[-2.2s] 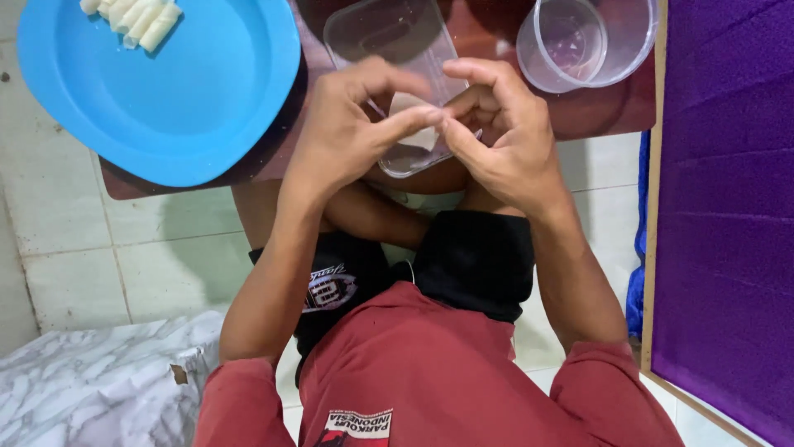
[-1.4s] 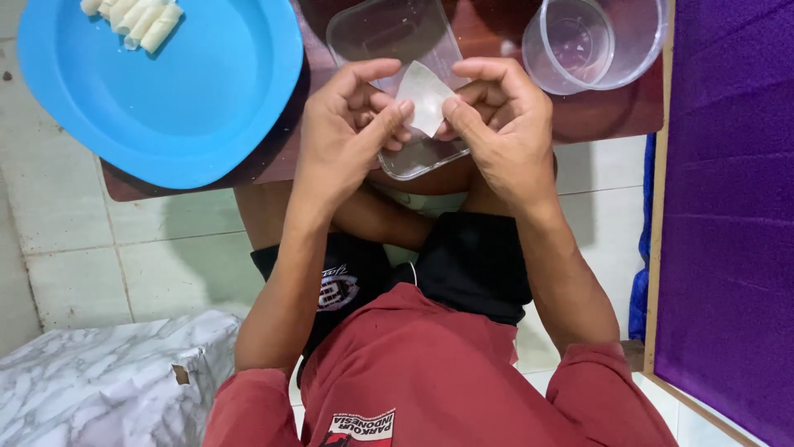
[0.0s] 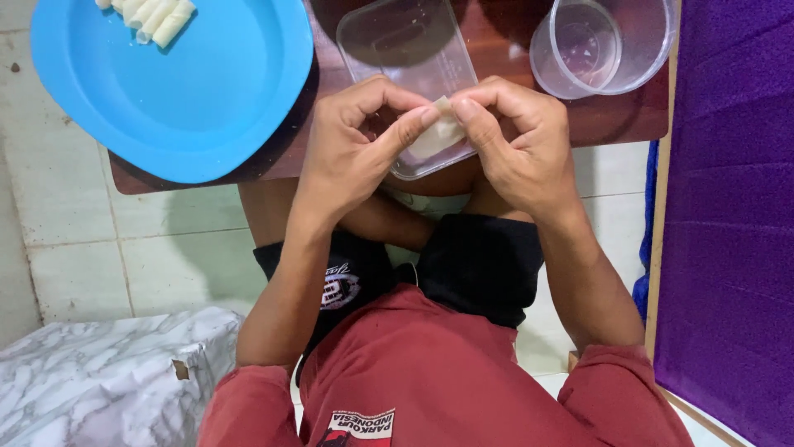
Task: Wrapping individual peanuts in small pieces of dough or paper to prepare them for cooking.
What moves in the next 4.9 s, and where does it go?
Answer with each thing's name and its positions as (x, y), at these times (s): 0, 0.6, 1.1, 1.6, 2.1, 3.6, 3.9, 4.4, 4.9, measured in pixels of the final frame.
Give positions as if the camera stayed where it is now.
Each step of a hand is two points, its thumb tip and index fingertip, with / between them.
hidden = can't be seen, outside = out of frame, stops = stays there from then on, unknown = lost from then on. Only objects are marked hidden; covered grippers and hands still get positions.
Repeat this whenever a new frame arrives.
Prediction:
small pale dough wrapper: (437, 129) (424, 111) (372, 64) (396, 144) (393, 143) (414, 99) (415, 97) (426, 91) (410, 129)
left hand: (431, 120)/(432, 117) (415, 99)/(416, 92) (353, 65)/(355, 57) (388, 139)/(388, 132) (387, 139)/(388, 129) (413, 118)/(405, 111) (411, 117)/(407, 107) (411, 103)/(411, 91) outside
right hand: (459, 110)/(449, 114) (451, 110)/(453, 95) (464, 123)/(455, 109) (439, 52)/(420, 35) (436, 78)/(418, 52) (430, 112)/(425, 101) (429, 110)/(428, 105) (453, 105)/(449, 97) outside

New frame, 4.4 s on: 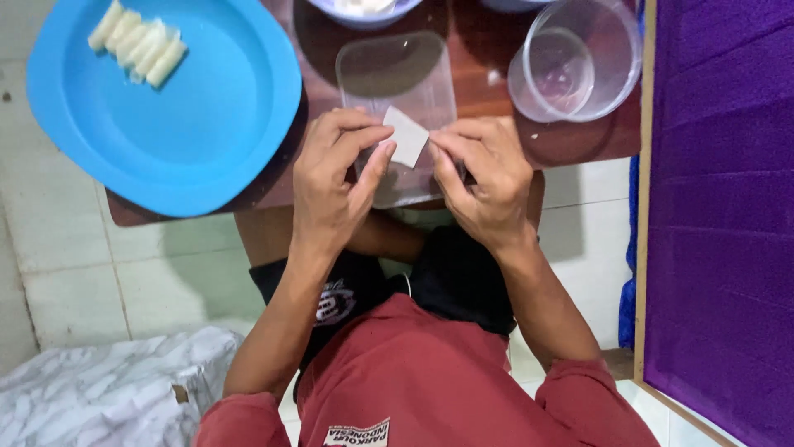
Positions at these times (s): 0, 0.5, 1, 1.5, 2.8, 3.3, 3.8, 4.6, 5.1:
small pale dough wrapper: (406, 135) (392, 172) (392, 172) (392, 172) (392, 172) (392, 172) (392, 172) (394, 136) (393, 135)
left hand: (392, 143)/(393, 131) (455, 4)/outside outside outside outside outside outside (399, 173)/(397, 161) (399, 166)/(393, 162)
right hand: (433, 142)/(429, 135) outside outside outside outside outside outside (405, 163)/(402, 154) (411, 172)/(398, 153)

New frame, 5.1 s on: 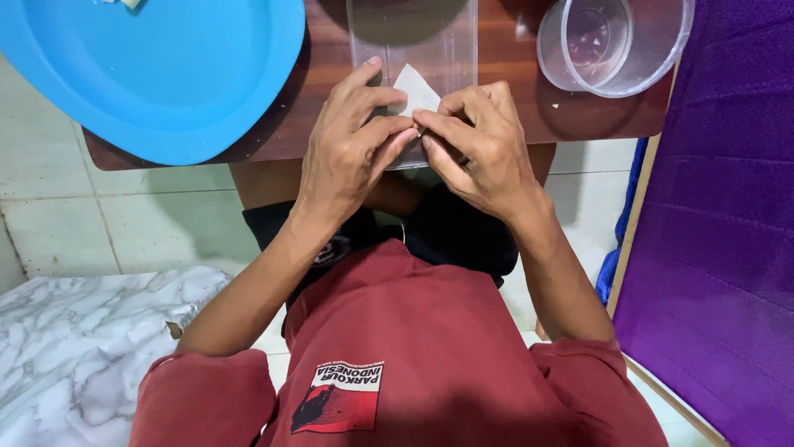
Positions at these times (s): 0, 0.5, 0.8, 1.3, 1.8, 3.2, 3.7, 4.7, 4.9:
left hand: (414, 131)/(408, 126) (412, 132)/(408, 130) (414, 132)/(414, 118) (414, 129)/(410, 121) (410, 130)/(408, 115) (413, 119)/(407, 111) (414, 116)/(408, 108) (408, 112)/(405, 101) (408, 117)/(404, 96)
right hand: (427, 138)/(415, 115) (420, 131)/(419, 121) (422, 126)/(422, 116) (420, 126)/(420, 117) (419, 126)/(418, 113) (419, 119)/(419, 110) (416, 112)/(420, 104) (411, 104)/(418, 102) (411, 107)/(415, 102)

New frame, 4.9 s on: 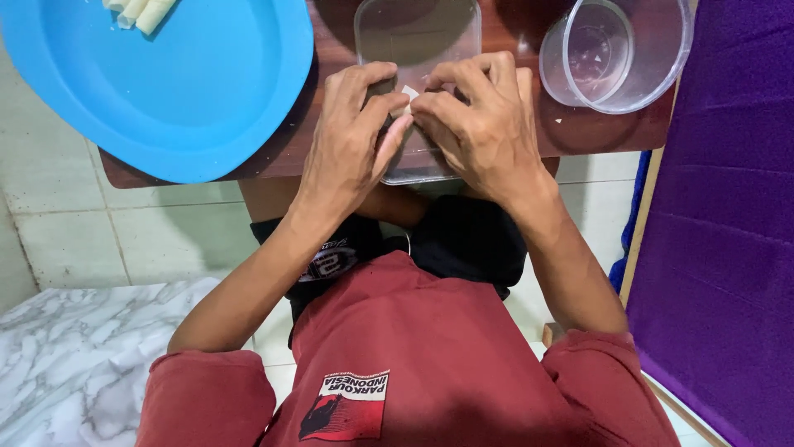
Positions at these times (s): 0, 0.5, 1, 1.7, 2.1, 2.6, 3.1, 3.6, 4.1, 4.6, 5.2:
small pale dough wrapper: (406, 101) (399, 104) (416, 108) (426, 88) (423, 81) (426, 89) (427, 119) (430, 102) (431, 111) (457, 79) (461, 83)
left hand: (410, 120)/(406, 100) (404, 126)/(399, 83) (382, 112)/(385, 76) (422, 100)/(425, 88) (425, 90)/(428, 83) (435, 107)/(418, 98) (440, 156)/(428, 98) (438, 117)/(441, 98) (432, 96)/(434, 90) (444, 103)/(445, 71) (431, 112)/(430, 96)
right hand: (413, 110)/(416, 105) (414, 99)/(412, 97) (423, 115)/(416, 108) (429, 105)/(432, 77) (431, 94)/(429, 86) (440, 115)/(425, 95) (434, 136)/(426, 126) (435, 120)/(432, 111) (434, 124)/(431, 113) (449, 100)/(444, 95) (458, 100)/(458, 93)

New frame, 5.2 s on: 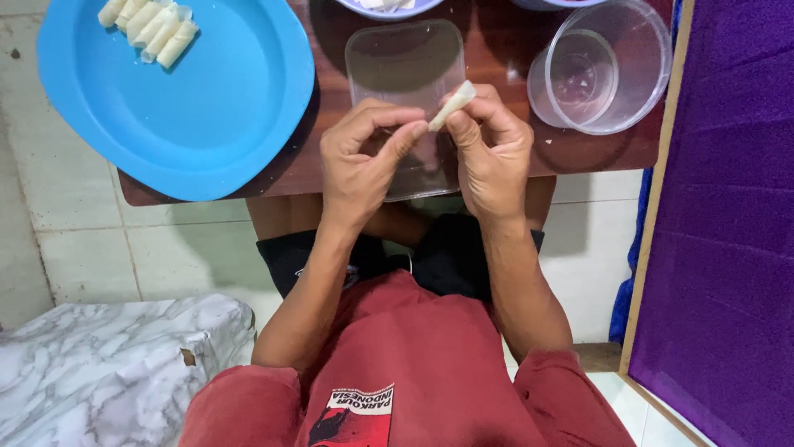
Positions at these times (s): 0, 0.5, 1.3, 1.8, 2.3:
small pale dough wrapper: (452, 106) (433, 110) (404, 117) (397, 123) hidden
left hand: (423, 132)/(423, 117) (401, 126)/(409, 119) (417, 127)/(413, 104) (417, 133)/(412, 113) (413, 127)/(410, 115)
right hand: (449, 122)/(449, 115) (403, 150)/(401, 142) (413, 134)/(409, 125) stops

